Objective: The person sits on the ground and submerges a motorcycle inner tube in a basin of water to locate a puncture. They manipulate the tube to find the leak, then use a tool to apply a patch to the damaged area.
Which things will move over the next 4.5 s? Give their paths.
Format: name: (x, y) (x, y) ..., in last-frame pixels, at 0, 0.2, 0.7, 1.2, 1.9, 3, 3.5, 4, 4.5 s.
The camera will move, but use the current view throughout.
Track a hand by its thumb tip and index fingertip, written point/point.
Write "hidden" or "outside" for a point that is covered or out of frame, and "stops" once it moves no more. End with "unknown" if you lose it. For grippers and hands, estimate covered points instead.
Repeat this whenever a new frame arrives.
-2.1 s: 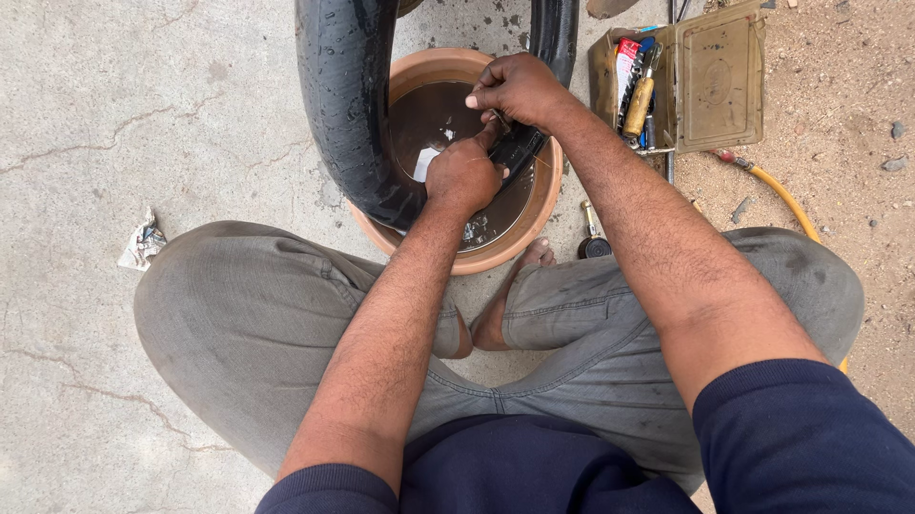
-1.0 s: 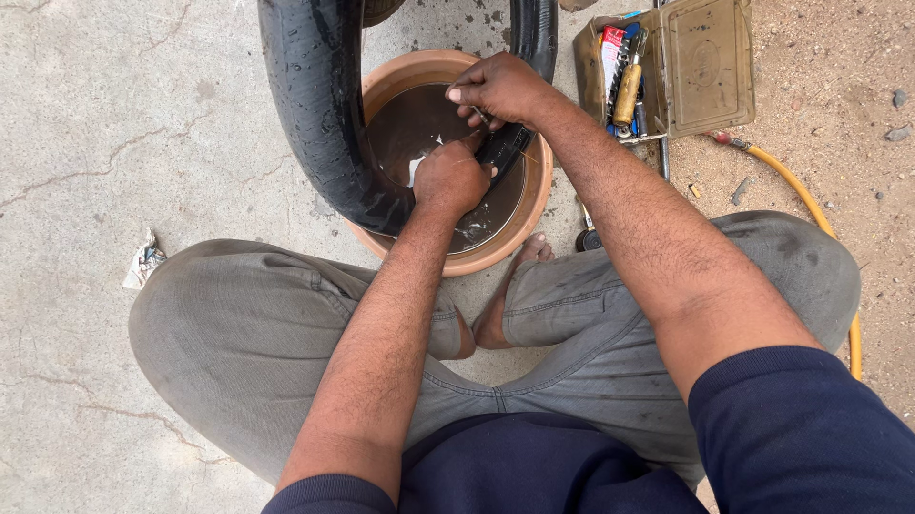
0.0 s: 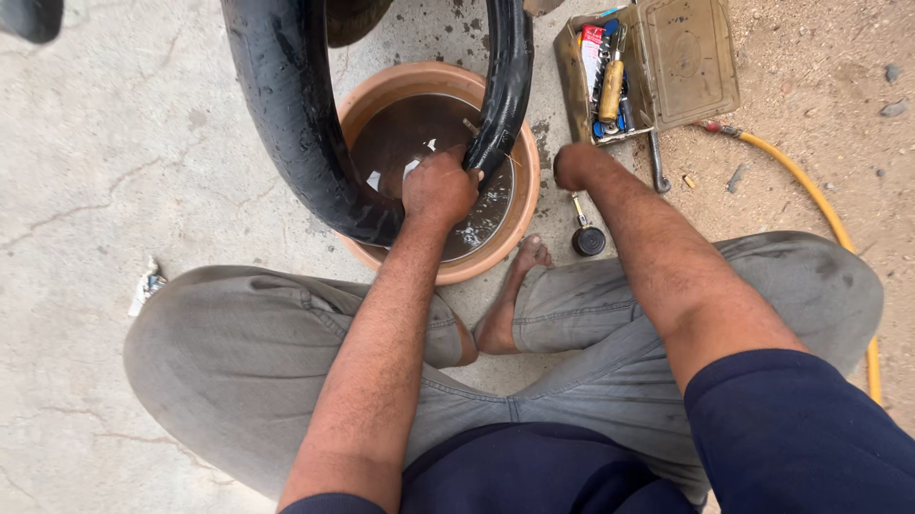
black rubber inner tube: (372, 218) (367, 217) (363, 189) (410, 197) (444, 157) (461, 155) (426, 149) (426, 151) (411, 144)
small metal valve key: (514, 140) (526, 152) (551, 177) stops
left hand: (480, 175)/(465, 154) (477, 174)/(463, 156) (480, 146)/(476, 118) (375, 141)/(304, 71) outside (445, 147)/(440, 126) (310, 97)/(307, 92) (320, 103)/(317, 99) (315, 97)/(313, 103)
right hand: (565, 178)/(566, 171) (560, 165)/(550, 154) (540, 122)/(532, 104) (512, 151)/(490, 115) (530, 197)/(509, 112) (595, 111)/(600, 55) (546, 173)/(516, 101) (545, 160)/(521, 106) (539, 149)/(523, 119)

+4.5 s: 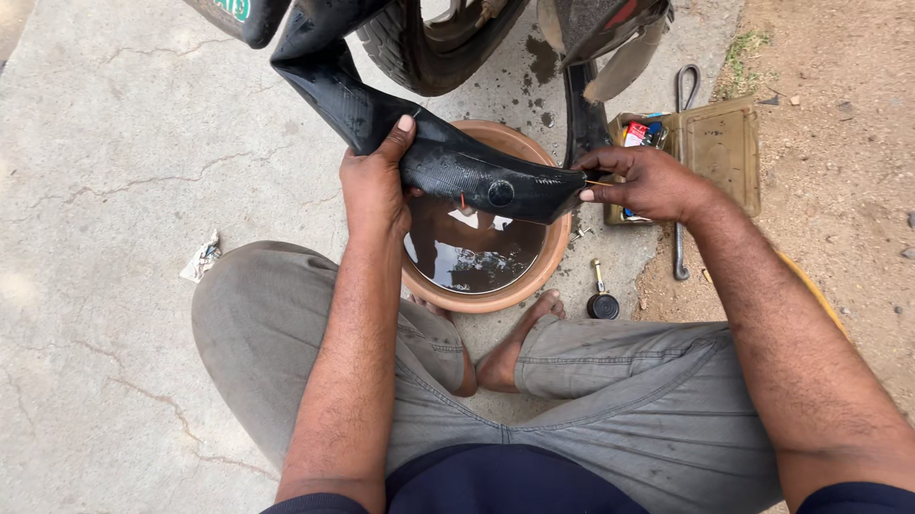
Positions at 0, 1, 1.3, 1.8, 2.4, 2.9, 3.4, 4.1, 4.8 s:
black rubber inner tube: (472, 171) (463, 159) (456, 174) (482, 180) (549, 201) (572, 195) (574, 190) (565, 169) (561, 169)
left hand: (405, 117)/(399, 124) (392, 124)/(431, 129) (378, 124)/(417, 122) (419, 144)/(457, 136) (465, 182)/(414, 159) (566, 232)/(544, 186) (550, 222)/(542, 192) (543, 204)/(530, 171) (540, 196)/(526, 160)
right hand: (581, 198)/(572, 171) (598, 174)/(558, 150) (574, 191)/(534, 148) (579, 153)/(563, 162) (628, 131)/(620, 124) (609, 145)/(595, 142) (622, 166)/(613, 151) (586, 186)/(586, 194) (593, 180)/(575, 182)

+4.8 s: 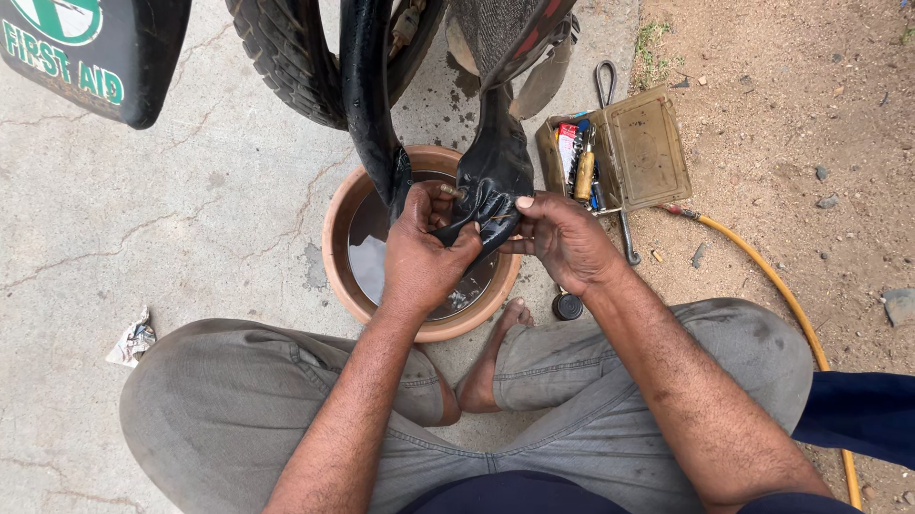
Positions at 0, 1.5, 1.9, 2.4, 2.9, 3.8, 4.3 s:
black rubber inner tube: (490, 197) (486, 196) (491, 194) (489, 199) (489, 199) (468, 208) (470, 215)
thin wooden stick: (496, 213) (489, 228) (563, 166) hidden hidden hidden hidden
left hand: (475, 229)/(453, 194) (471, 235)/(448, 196) (472, 233)/(451, 196) (469, 235)/(450, 199) (474, 221)/(457, 221) (444, 260)/(425, 248) (450, 264)/(432, 247)
right hand: (524, 202)/(507, 205) (495, 225)/(493, 210) (567, 169)/(558, 193) (517, 200)/(506, 198) (533, 178)/(502, 198) (494, 174)/(491, 173) (492, 179)/(500, 164)

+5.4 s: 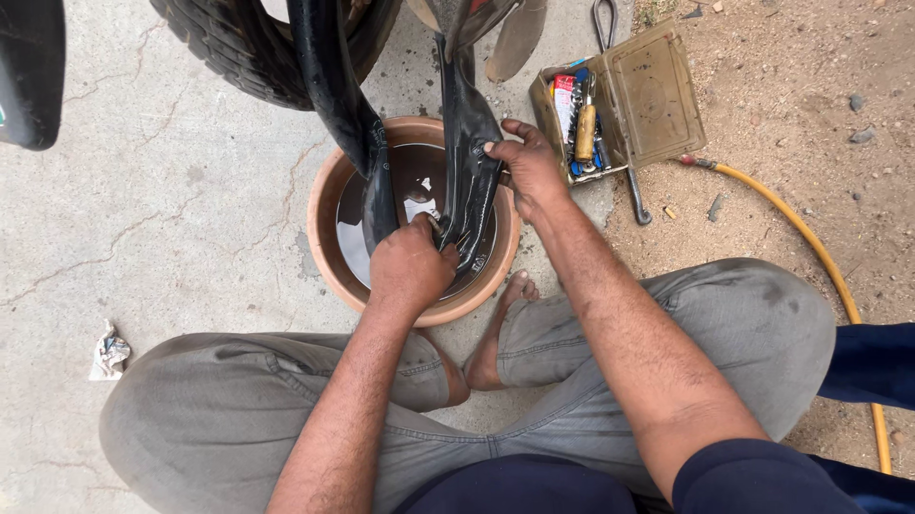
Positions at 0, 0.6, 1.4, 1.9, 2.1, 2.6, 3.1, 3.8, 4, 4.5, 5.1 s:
black rubber inner tube: (469, 193) (457, 189) (449, 194) (449, 198) (443, 202) (453, 200) (442, 200) (447, 215) (427, 227) (456, 190) (435, 121)
thin wooden stick: hidden hidden (468, 220) (459, 214) (459, 214) (457, 222) (456, 230) (447, 215) (447, 215) hidden hidden
left hand: (452, 249)/(429, 234) (437, 228)/(431, 200) (441, 223)/(433, 205) (435, 222)/(434, 203) (439, 224)/(436, 203) (445, 225)/(437, 208) (446, 226)/(437, 207) (420, 217)/(393, 157) (354, 191)/(341, 163) (398, 198)/(451, 210) (402, 130)/(402, 142)
right hand: (492, 147)/(502, 124) (509, 125)/(500, 146) (484, 217)/(478, 203) (484, 215)/(474, 200) (499, 192)/(483, 194) (506, 191)/(510, 184) (474, 233)/(471, 219) (454, 272)/(457, 260) (466, 220)/(451, 232) (530, 179)/(481, 190) (513, 130)/(502, 123)

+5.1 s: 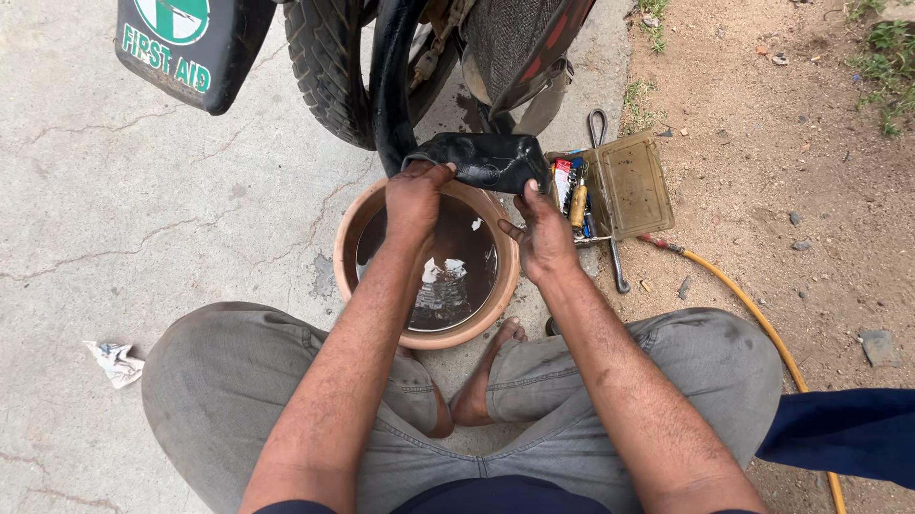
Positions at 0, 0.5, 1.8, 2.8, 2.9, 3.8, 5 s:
black rubber inner tube: (479, 160) (453, 127) (442, 86) stops
terracotta-colored basin: (426, 260) (426, 260) (426, 260) (426, 260) (420, 258) (460, 256) (454, 256)
olive toolbox with hinged lid: (608, 190) (608, 190) (605, 159) (592, 189) stops
left hand: (449, 165)/(448, 174) (429, 135)/(428, 129) (426, 116)/(417, 126) (411, 199)/(381, 191) (406, 205)/(377, 197) (386, 236)/(375, 218) (390, 225)/(375, 209)
right hand: (531, 184)/(520, 182) (506, 163)/(489, 165) (567, 138)/(567, 135) (581, 183)/(585, 179) (556, 221)/(562, 211) (516, 221)/(517, 203) (513, 222)/(513, 207)

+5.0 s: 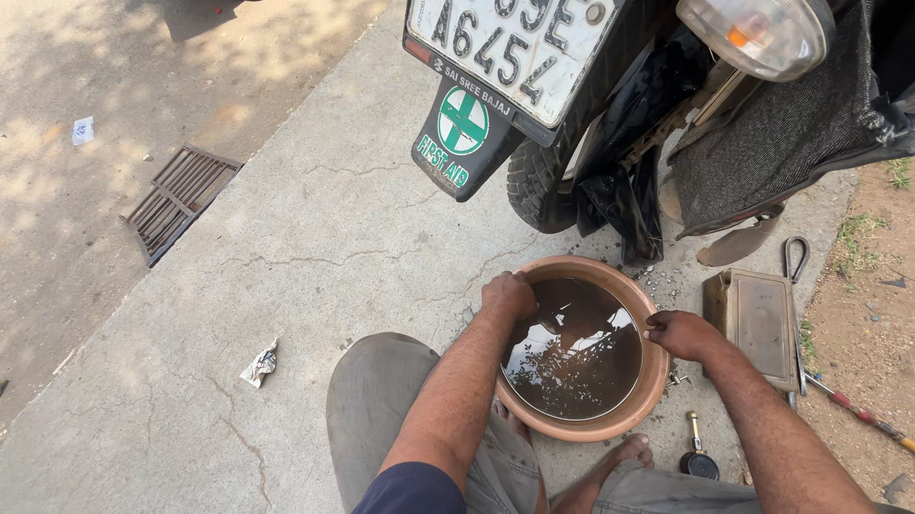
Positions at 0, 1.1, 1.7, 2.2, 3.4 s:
terracotta-colored basin: (579, 347) (569, 341) (568, 344) (567, 354) (604, 338)
left hand: (530, 299)/(520, 281) (541, 216)/(542, 229) (579, 284)/(553, 277) (556, 278)/(528, 277) (558, 278)/(543, 275)
right hand: (648, 335)/(651, 320) (706, 252)/(676, 258) (633, 322)/(641, 327) (644, 309)/(660, 313) (699, 355)/(689, 343)

